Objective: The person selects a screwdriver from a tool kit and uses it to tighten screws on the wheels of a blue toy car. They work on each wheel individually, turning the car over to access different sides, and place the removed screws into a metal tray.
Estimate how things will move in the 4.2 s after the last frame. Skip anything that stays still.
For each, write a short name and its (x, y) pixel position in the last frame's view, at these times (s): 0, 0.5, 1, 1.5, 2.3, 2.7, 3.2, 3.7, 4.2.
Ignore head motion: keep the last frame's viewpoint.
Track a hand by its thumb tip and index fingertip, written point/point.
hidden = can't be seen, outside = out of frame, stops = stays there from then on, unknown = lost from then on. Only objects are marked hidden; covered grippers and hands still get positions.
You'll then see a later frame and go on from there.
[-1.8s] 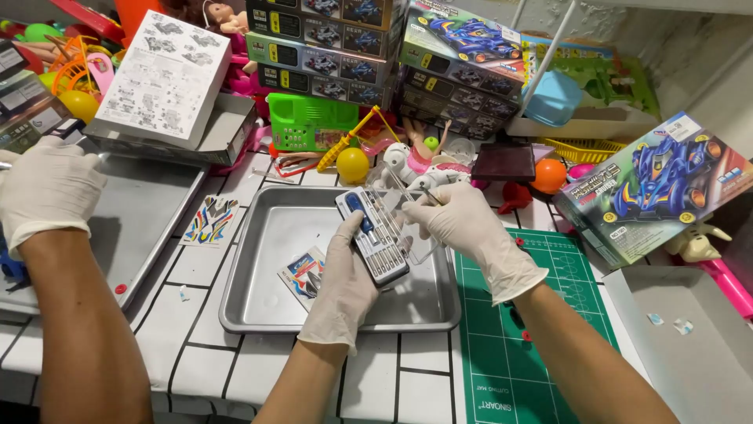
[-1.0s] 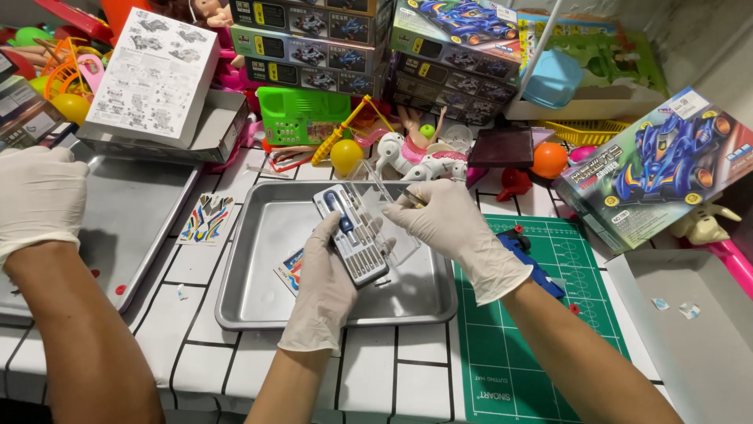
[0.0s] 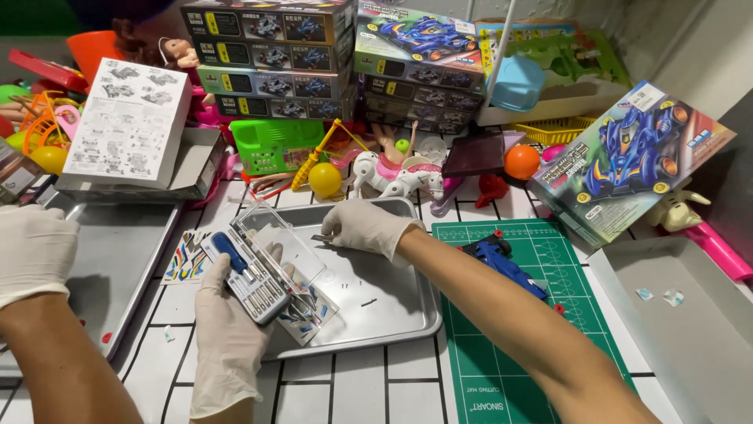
screwdriver kit case with clear lid: (255, 271) (264, 268) (264, 267) (256, 271) (239, 280) (234, 282) (265, 273) (273, 273) (281, 269)
blue-handled screwdriver: (232, 254) (236, 252) (235, 251) (226, 254) (210, 265) (203, 267) (238, 257) (247, 257) (255, 253)
slim gold utility knife: (324, 238) (337, 241) (343, 244) (336, 217) (311, 233) (305, 240) (330, 233) stops
blue toy car: (506, 266) (506, 266) (506, 266) (506, 266) (506, 266) (506, 266) (514, 288) (511, 281) (511, 279)
left hand: (226, 255)/(245, 240) (231, 253)/(249, 238) (229, 254)/(250, 237) (221, 258)/(238, 239) (209, 266)/(231, 254) (206, 277)/(226, 262) (233, 258)/(253, 239) (243, 258)/(264, 244) (252, 254)/(269, 242)
right hand: (334, 242)/(324, 236) (349, 246)/(342, 239) (351, 233)/(368, 251) (349, 218)/(360, 238) (335, 232)/(329, 233) (329, 232)/(331, 225) (479, 271)/(466, 272) (484, 274)/(503, 248) (487, 262)/(488, 253)

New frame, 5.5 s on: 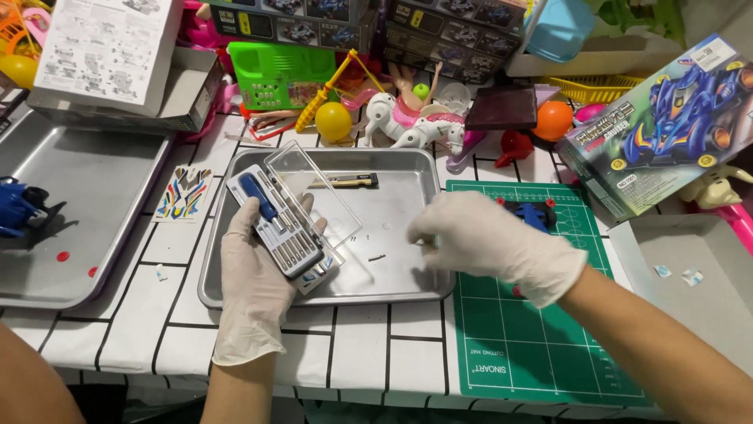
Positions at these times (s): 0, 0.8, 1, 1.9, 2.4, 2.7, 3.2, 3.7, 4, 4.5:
screwdriver kit case with clear lid: (285, 220) (276, 227) (276, 229) (387, 248) (393, 268) (395, 272) (384, 273) (389, 263) (386, 262) (382, 257)
blue-handled screwdriver: (259, 198) (247, 208) (248, 209) (365, 213) hidden hidden hidden hidden hidden hidden
left hand: (265, 204)/(275, 196) (249, 212)/(267, 203) (249, 213)/(268, 205) (329, 213)/(381, 207) (333, 214)/(382, 210) (351, 233)/(380, 221) (323, 202)/(367, 209) (324, 205)/(385, 214) (327, 209)/(381, 213) (321, 211)/(375, 214)
right hand: (424, 248)/(416, 245) (385, 252)/(386, 256) (381, 252)/(385, 256) (395, 260)/(382, 254) (386, 253)/(379, 259) (371, 245)/(353, 250) (356, 253)/(353, 249) (358, 243)/(345, 233) (357, 247)/(345, 242) (355, 243)/(336, 231)

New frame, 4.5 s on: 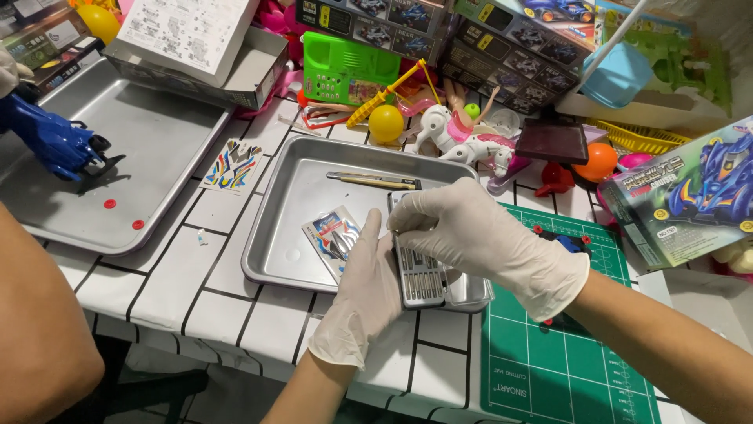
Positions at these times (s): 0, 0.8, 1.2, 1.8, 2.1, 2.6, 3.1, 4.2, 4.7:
screwdriver kit case with clear lid: (424, 261) (425, 258) (423, 260) (421, 257) (420, 256) (421, 253) (425, 254) (438, 261) (407, 239)
blue-handled screwdriver: hidden (414, 238) (412, 240) (406, 209) (407, 220) (409, 222) (410, 223) (427, 232) (394, 211)
left hand: (377, 206)/(421, 219) (380, 200)/(426, 216) (374, 201)/(424, 213) (372, 205)/(421, 216) (374, 201)/(423, 214) (374, 204)/(423, 215) (380, 205)/(426, 217) (398, 205)/(439, 220) (388, 207)/(402, 208)
right hand: (404, 243)/(388, 228) (394, 225)/(391, 215) (395, 229)/(387, 218) (408, 250)/(399, 242) (422, 240)/(413, 232) (429, 268)/(423, 249) (419, 232)/(409, 214) (413, 207)/(404, 188) (485, 181)/(481, 171)

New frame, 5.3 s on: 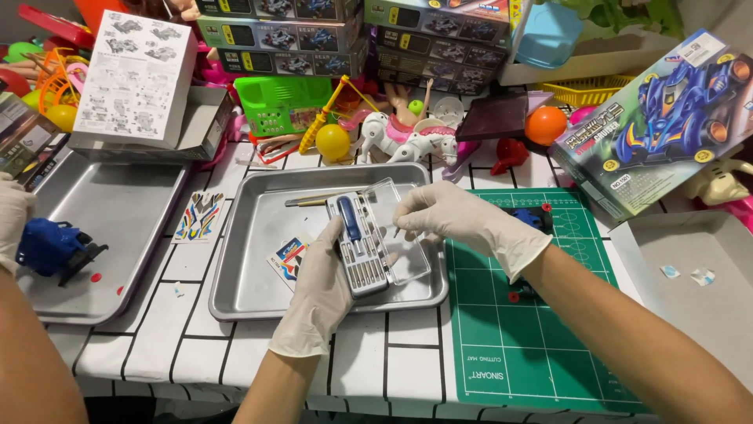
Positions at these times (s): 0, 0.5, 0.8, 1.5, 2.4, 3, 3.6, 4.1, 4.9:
blue-handled screwdriver: (349, 219) (363, 227) (368, 232) (368, 232) (376, 234) (374, 235) (379, 233) (376, 232) (383, 197)
small metal screwdriver bit: (397, 232) hidden hidden hidden (456, 246) (470, 254) (478, 260) (483, 255) hidden
left hand: (340, 215)/(370, 222) (351, 221)/(354, 222) (360, 230)/(362, 220) (373, 255)/(373, 212) (375, 266)/(372, 213) (367, 263)/(381, 218) (386, 233)/(379, 207) (367, 265)/(365, 207) (376, 186)/(376, 176)
right hand: (398, 227)/(397, 222) (407, 239)/(401, 238) (400, 242)/(399, 247) (411, 241)/(409, 246) (465, 235)/(452, 241) (472, 241)/(463, 247) (475, 253)/(471, 257) (480, 249)/(476, 251) (496, 228)/(488, 209)

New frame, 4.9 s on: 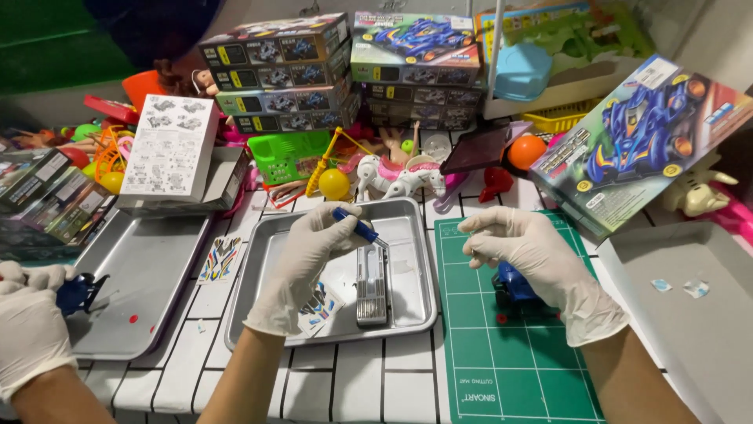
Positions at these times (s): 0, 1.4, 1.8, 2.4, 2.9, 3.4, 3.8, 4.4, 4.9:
blue-handled screwdriver: (359, 227) (449, 233) (451, 243) (453, 234) (453, 238) (447, 233) (451, 231) (449, 232) (462, 221)
left hand: (359, 218)/(361, 209) (441, 217)/(454, 208) (443, 231)/(451, 219) (446, 228)/(448, 218) (451, 237)/(445, 226) (439, 231)/(438, 219) (445, 231)/(441, 221) (441, 232)/(436, 219) (464, 229)/(454, 210)
right hand: (467, 248)/(461, 231) (515, 237)/(528, 221) (517, 247)/(522, 225) (516, 237)/(519, 221) (508, 229)/(517, 216) (507, 236)/(519, 210) (510, 240)/(512, 221) (503, 244)/(521, 208) (493, 234)/(502, 200)

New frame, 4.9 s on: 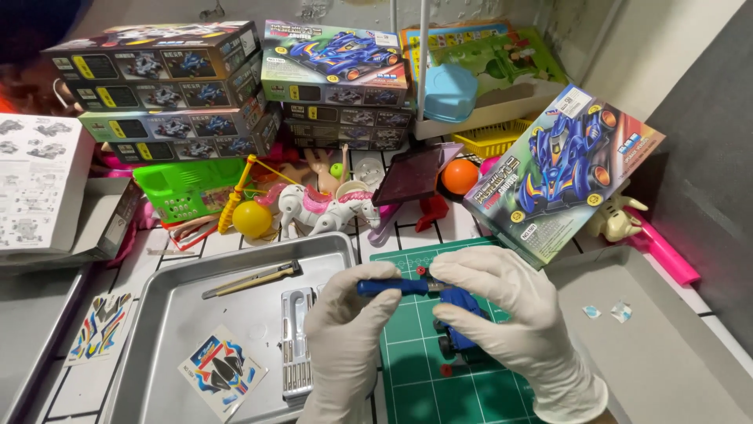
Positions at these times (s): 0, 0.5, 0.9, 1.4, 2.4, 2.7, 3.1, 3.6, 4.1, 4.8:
blue-handled screwdriver: (397, 287) (437, 266) (498, 221) (504, 214) (525, 204) (535, 205) (495, 220) (500, 266) (521, 258) outside
blue toy car: (462, 316) (462, 316) (462, 316) (459, 312) (449, 299) (442, 297) (402, 275) (388, 275) (378, 273) (348, 257)
small white sticker scrap: (491, 331) (491, 331) (491, 331) (491, 331) (492, 331) (487, 332) (440, 293) (422, 290) (446, 273) (602, 356)
left hand: (399, 293)/(387, 271) (466, 284)/(435, 240) (422, 365)/(420, 337) (482, 333)/(415, 283) (507, 321)/(456, 280) (483, 299)/(450, 280) (408, 257)/(389, 251) (380, 260)/(353, 236) (370, 258)/(340, 228) (340, 254)/(315, 242)
right hand: (432, 304)/(439, 266) (445, 274)/(451, 251) (495, 240)/(480, 228) (501, 228)/(487, 214) (519, 221)/(510, 213) (525, 219)/(515, 211) (490, 236)/(476, 221) (439, 289)/(457, 285) (451, 274)/(470, 274) (675, 313)/(658, 299)

